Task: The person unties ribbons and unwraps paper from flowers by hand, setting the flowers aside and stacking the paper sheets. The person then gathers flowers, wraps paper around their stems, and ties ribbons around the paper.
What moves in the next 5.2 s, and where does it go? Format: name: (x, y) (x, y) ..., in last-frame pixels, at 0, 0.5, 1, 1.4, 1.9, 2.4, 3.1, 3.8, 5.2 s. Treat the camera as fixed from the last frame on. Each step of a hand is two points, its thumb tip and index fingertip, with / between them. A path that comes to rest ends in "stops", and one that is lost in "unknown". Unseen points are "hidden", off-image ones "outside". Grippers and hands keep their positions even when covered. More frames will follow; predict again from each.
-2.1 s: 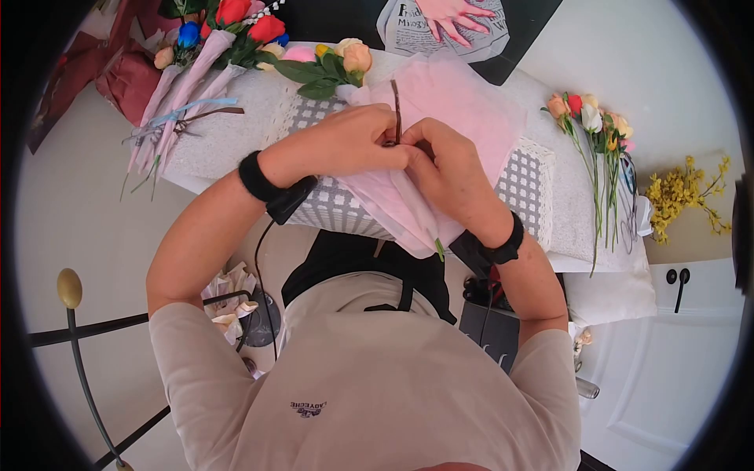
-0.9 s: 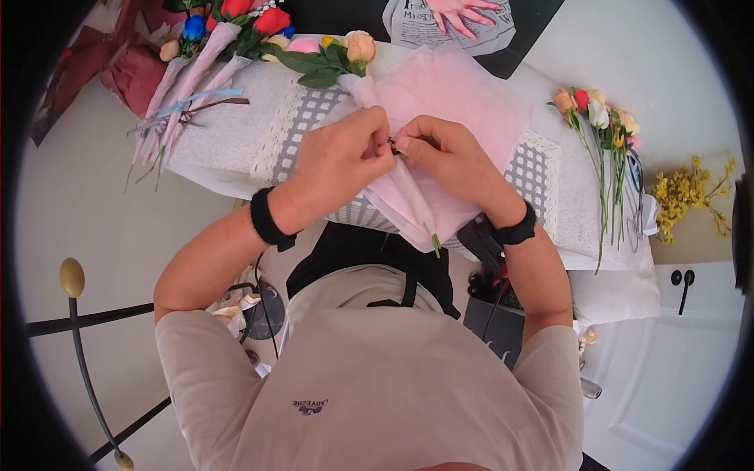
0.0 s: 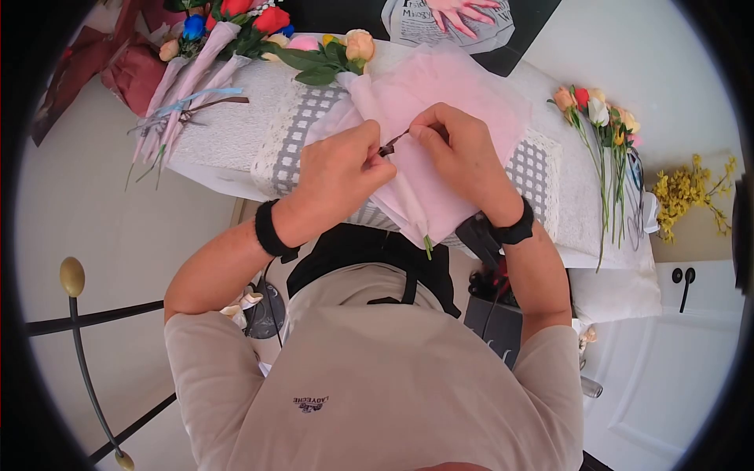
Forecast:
peach rose bouquet in pink wrap: (379, 137) (381, 141) (380, 139) (372, 138) (361, 140) (179, 72) (169, 71) stops
brown ribbon: (388, 148) (389, 155) (390, 151) (377, 151) (361, 161) (174, 94) (160, 93) (168, 89) (168, 89)
left hand: (382, 163)/(366, 156) (373, 180)/(365, 173) (413, 192)/(374, 188) (403, 195)/(372, 198) (369, 210)/(349, 216) (185, 139)/(177, 144) (145, 109)/(134, 117) (450, 110)/(446, 93) (435, 105)/(427, 93)
right hand: (417, 135)/(417, 131) (425, 127)/(429, 129) (426, 123)/(425, 120) (430, 121)/(432, 118) (430, 124)/(430, 124) (429, 125)/(430, 124) (427, 124)/(427, 123) (601, 170)/(609, 168) (597, 169)/(605, 183)

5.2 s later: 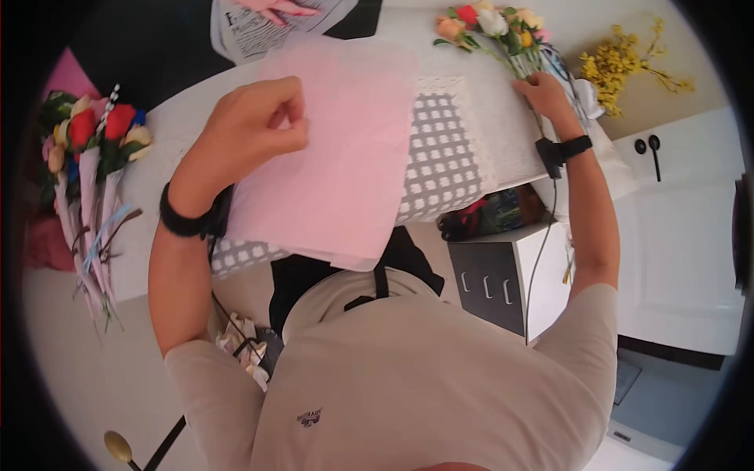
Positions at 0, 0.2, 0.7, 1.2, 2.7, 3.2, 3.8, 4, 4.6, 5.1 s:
bunch of large mixed-color roses: (518, 71) (519, 68) (549, 50) (512, 54) (253, 191) (256, 202) (243, 208) (242, 207) (236, 212) (238, 199)
bunch of small rosebuds: (537, 61) (537, 61) (542, 56) (537, 59) (542, 79) stops
pink wrapping paper sheet: (330, 153) (330, 153) (330, 153) (330, 153) (330, 153) (330, 153) (330, 153) (324, 149) (319, 147) (319, 132)
left hand: (294, 125)/(280, 116) (301, 134)/(286, 124) (298, 119)/(284, 110) (295, 117)/(279, 110) (302, 207)/(317, 171) (305, 210)/(289, 210) (291, 211)/(274, 208) (287, 213)/(271, 211) (287, 217)/(267, 209) (288, 202)/(267, 198)
right hand: (514, 83)/(528, 92) (520, 82)/(532, 92) (554, 62)/(542, 69) (511, 79)/(520, 77) (364, 218)/(386, 215) (350, 210)/(349, 188) (397, 256)/(369, 248) (392, 250)/(372, 245) (379, 237)/(360, 237) (365, 212)/(356, 209)

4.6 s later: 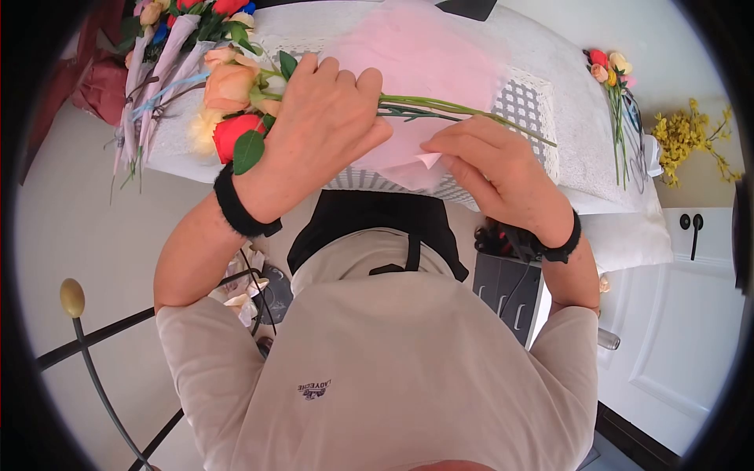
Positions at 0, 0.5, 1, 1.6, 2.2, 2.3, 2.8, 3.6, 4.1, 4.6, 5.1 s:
bunch of large mixed-color roses: (320, 101) (327, 92) (323, 98) (314, 95) (327, 88) (332, 86) (333, 72) (338, 69) (362, 50) (373, 34) (384, 34)
pink wrapping paper sheet: (412, 87) (417, 75) (414, 74) (414, 70) (428, 68) (429, 68) (425, 65) (431, 60) (448, 58) (451, 55) (458, 58)
left hand: (371, 117)/(359, 98) (378, 105)/(363, 90) (382, 121)/(361, 100) (370, 121)/(341, 109) (381, 95)/(379, 79) (385, 94)/(388, 81) (385, 101)/(385, 82) (402, 96)/(394, 75) (412, 76)/(422, 59) (422, 72)/(430, 53) (431, 81)/(434, 56)
right hand: (452, 163)/(438, 152) (449, 134)/(444, 124) (434, 122)/(444, 113) (418, 125)/(425, 105) (414, 110)/(421, 97) (418, 108)/(424, 97) (420, 99)/(416, 81) (426, 95)/(425, 73) (447, 89)/(450, 74) (454, 84)/(457, 64) (465, 78)/(466, 58)

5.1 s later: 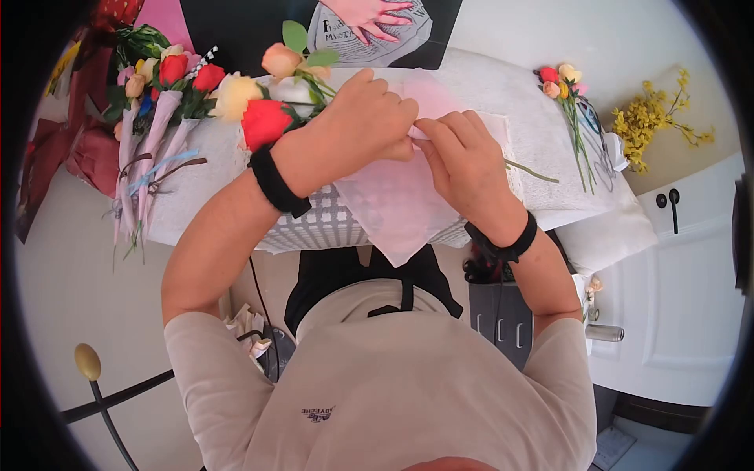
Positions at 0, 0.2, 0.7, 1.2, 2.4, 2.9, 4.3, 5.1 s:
bunch of large mixed-color roses: (351, 112) (360, 101) (356, 107) (358, 104) (364, 91) (371, 92) (370, 96) (382, 87)
pink wrapping paper sheet: (417, 115) (424, 112) (419, 110) (419, 111) (433, 111) (436, 114) (432, 115) (447, 114)
left hand: (397, 146)/(395, 125) (404, 118)/(412, 100) (395, 143)/(397, 119) (395, 135)/(395, 113) (406, 112)/(411, 99) (399, 111)/(404, 99) (396, 129)/(396, 109) (414, 114)/(429, 93)
right hand: (424, 141)/(422, 125) (429, 137)/(427, 121) (426, 132)/(422, 111) (427, 130)/(425, 110) (440, 122)/(439, 105) (446, 129)/(451, 114) (447, 132)/(452, 113) (451, 132)/(459, 118)

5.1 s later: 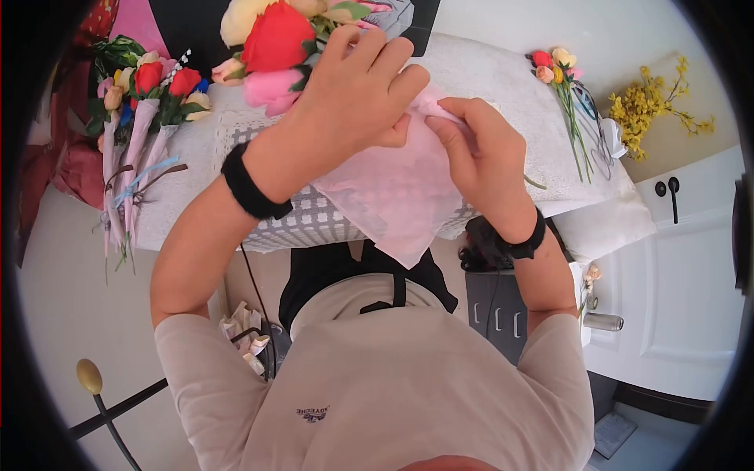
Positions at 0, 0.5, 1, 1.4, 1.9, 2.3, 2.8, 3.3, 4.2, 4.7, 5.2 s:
bunch of large mixed-color roses: (353, 80) (345, 95) (356, 84) (356, 89) (354, 96) (355, 90) (361, 87) (352, 103) stops
pink wrapping paper sheet: (426, 106) (415, 111) (423, 111) (421, 112) (424, 120) (429, 119) (434, 112) (417, 120) (425, 125) (431, 127) (423, 125)
left hand: (391, 107)/(405, 85) (376, 120)/(379, 96) (384, 104)/(396, 85) (374, 126)/(382, 104) (379, 122)/(385, 100) (391, 113)/(403, 90) (397, 107)/(406, 89) (382, 129)/(378, 108) (397, 125)/(386, 107) (395, 121)/(400, 101) (386, 130)/(389, 106)
right hand: (432, 125)/(440, 109) (426, 128)/(434, 107) (430, 129)/(432, 116) (431, 132)/(436, 112) (435, 141)/(443, 121) (441, 143)/(446, 131) (445, 135)/(452, 123) (434, 142)/(445, 119) (437, 144)/(445, 130) (444, 150)/(447, 150) (434, 143)/(440, 127)

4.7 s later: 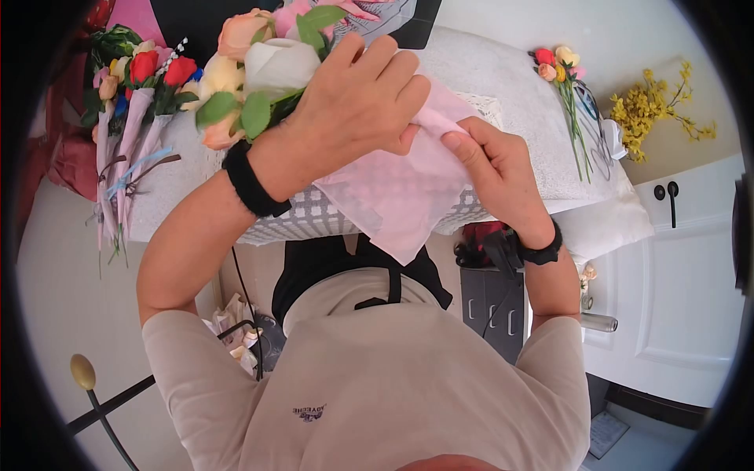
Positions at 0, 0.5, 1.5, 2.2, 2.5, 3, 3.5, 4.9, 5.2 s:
bunch of large mixed-color roses: (351, 94) (352, 90) (351, 116) (351, 116) (349, 119) (349, 116) (352, 122) (338, 88) (344, 92)
pink wrapping paper sheet: (431, 120) (422, 118) (427, 142) (415, 139) (414, 137) (416, 139) (416, 147) (401, 94) (403, 101)
left hand: (394, 113)/(400, 92) (384, 122)/(388, 97) (383, 143)/(395, 122) (375, 136)/(379, 124) (381, 141)/(363, 126) (390, 134)/(394, 118) (380, 148)/(396, 127) (361, 98)/(364, 85) (359, 104)/(366, 87)
right hand: (444, 144)/(447, 144) (434, 136)/(441, 121) (434, 158)/(436, 168) (425, 160)/(428, 146) (417, 153)/(428, 141) (421, 149)/(426, 151) (424, 149)/(419, 169) (585, 139)/(586, 138) (615, 153)/(618, 152)

